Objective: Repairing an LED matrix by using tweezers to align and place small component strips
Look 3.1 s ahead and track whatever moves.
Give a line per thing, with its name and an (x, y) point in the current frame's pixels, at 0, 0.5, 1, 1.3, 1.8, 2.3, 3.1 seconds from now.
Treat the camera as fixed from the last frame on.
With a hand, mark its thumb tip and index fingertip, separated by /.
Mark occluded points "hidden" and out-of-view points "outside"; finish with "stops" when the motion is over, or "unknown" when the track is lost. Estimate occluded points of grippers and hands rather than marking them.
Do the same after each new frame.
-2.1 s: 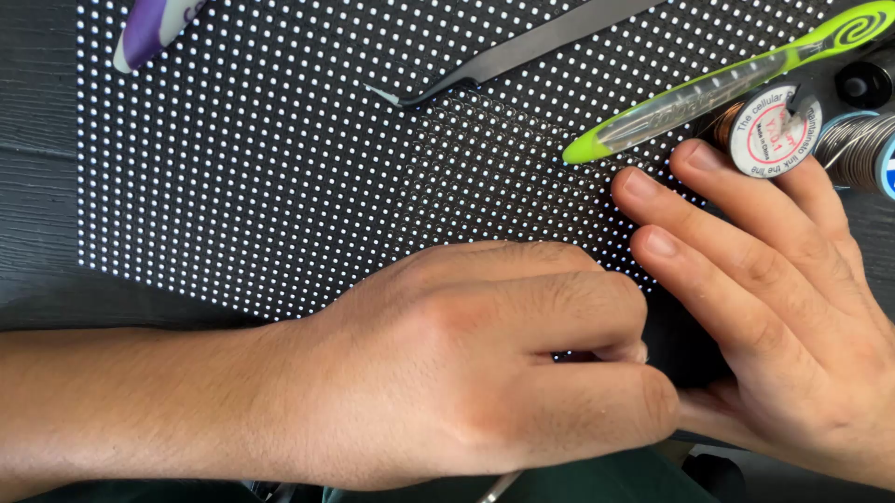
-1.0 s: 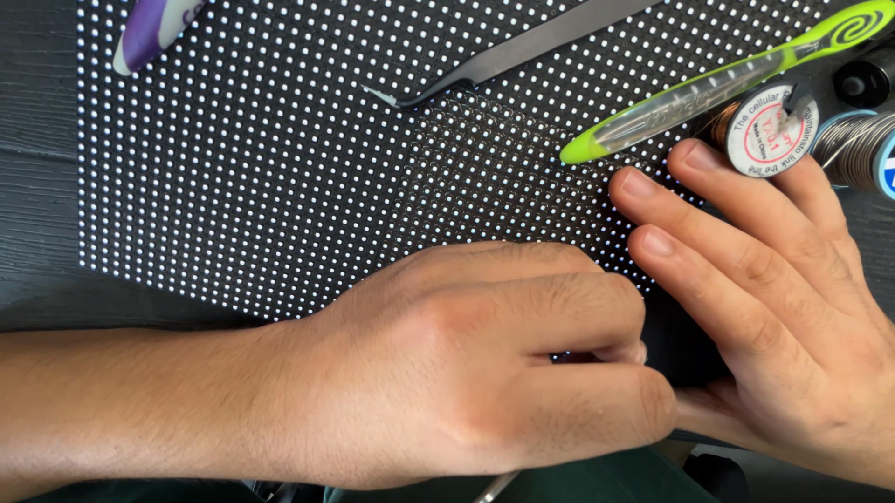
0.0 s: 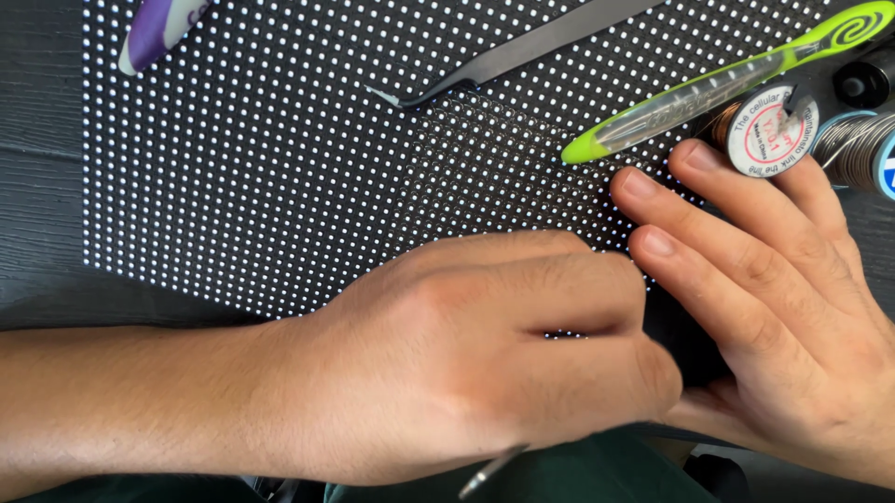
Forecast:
silver straight tweezers: (495, 468) (541, 456) hidden hidden hidden hidden outside
left hand: (628, 369)/(600, 391) (638, 409)/(659, 344) unknown
right hand: (625, 388)/(649, 233) (613, 421)/(676, 273) outside/(767, 433) unknown

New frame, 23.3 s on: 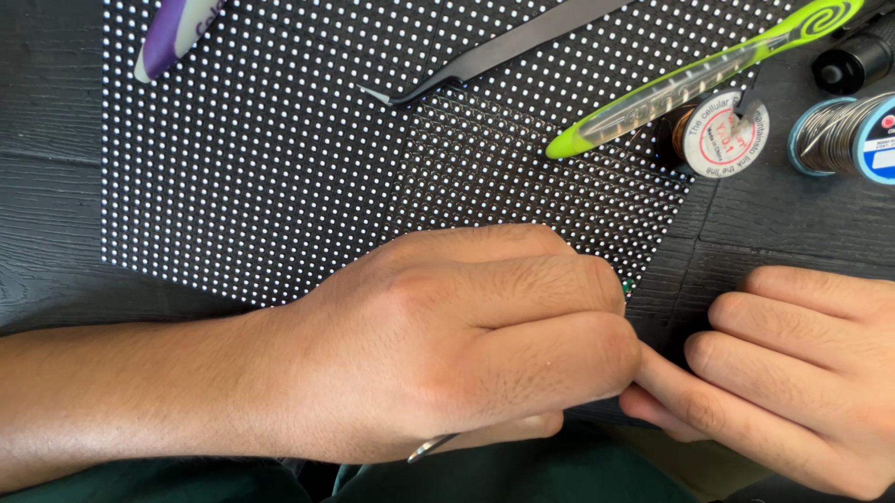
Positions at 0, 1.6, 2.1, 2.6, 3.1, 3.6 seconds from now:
silver straight tweezers: (438, 443) (418, 498) (418, 462) (630, 430) (601, 451) (505, 457)
black curved-tip tweezers: (503, 47) outside (750, 343) (868, 278) (835, 271) (835, 271)
left hand: (601, 353)/(577, 379) (515, 469)/(509, 487) (545, 396)/(534, 415) (690, 401)/(644, 425) (701, 436)/(657, 436) (651, 406)/(595, 421)
right hand: (621, 391)/(629, 342) outside (750, 369)/(759, 311) outside outside outside

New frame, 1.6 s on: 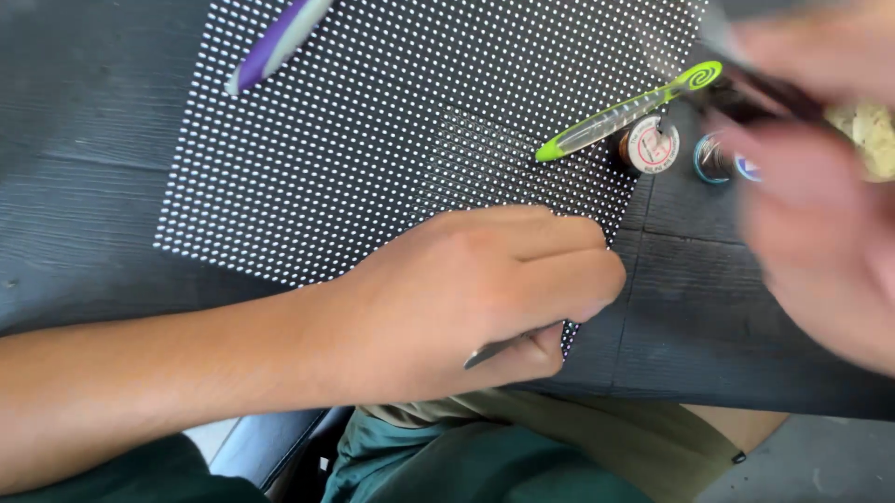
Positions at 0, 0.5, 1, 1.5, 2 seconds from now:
silver straight tweezers: (494, 349) (485, 340) (622, 293) (608, 303) (552, 308)
black curved-tip tweezers: (776, 95) (686, 301) (751, 246) (732, 246) (732, 246)
left hand: (556, 323)/(557, 321) (564, 294)/(563, 293) (653, 274)/(629, 294) (662, 292)/(638, 299) (633, 276)/(602, 287)
right hand: (778, 83)/outside (687, 311)/(687, 265) (883, 270)/(877, 240) outside (876, 45)/(848, 62)

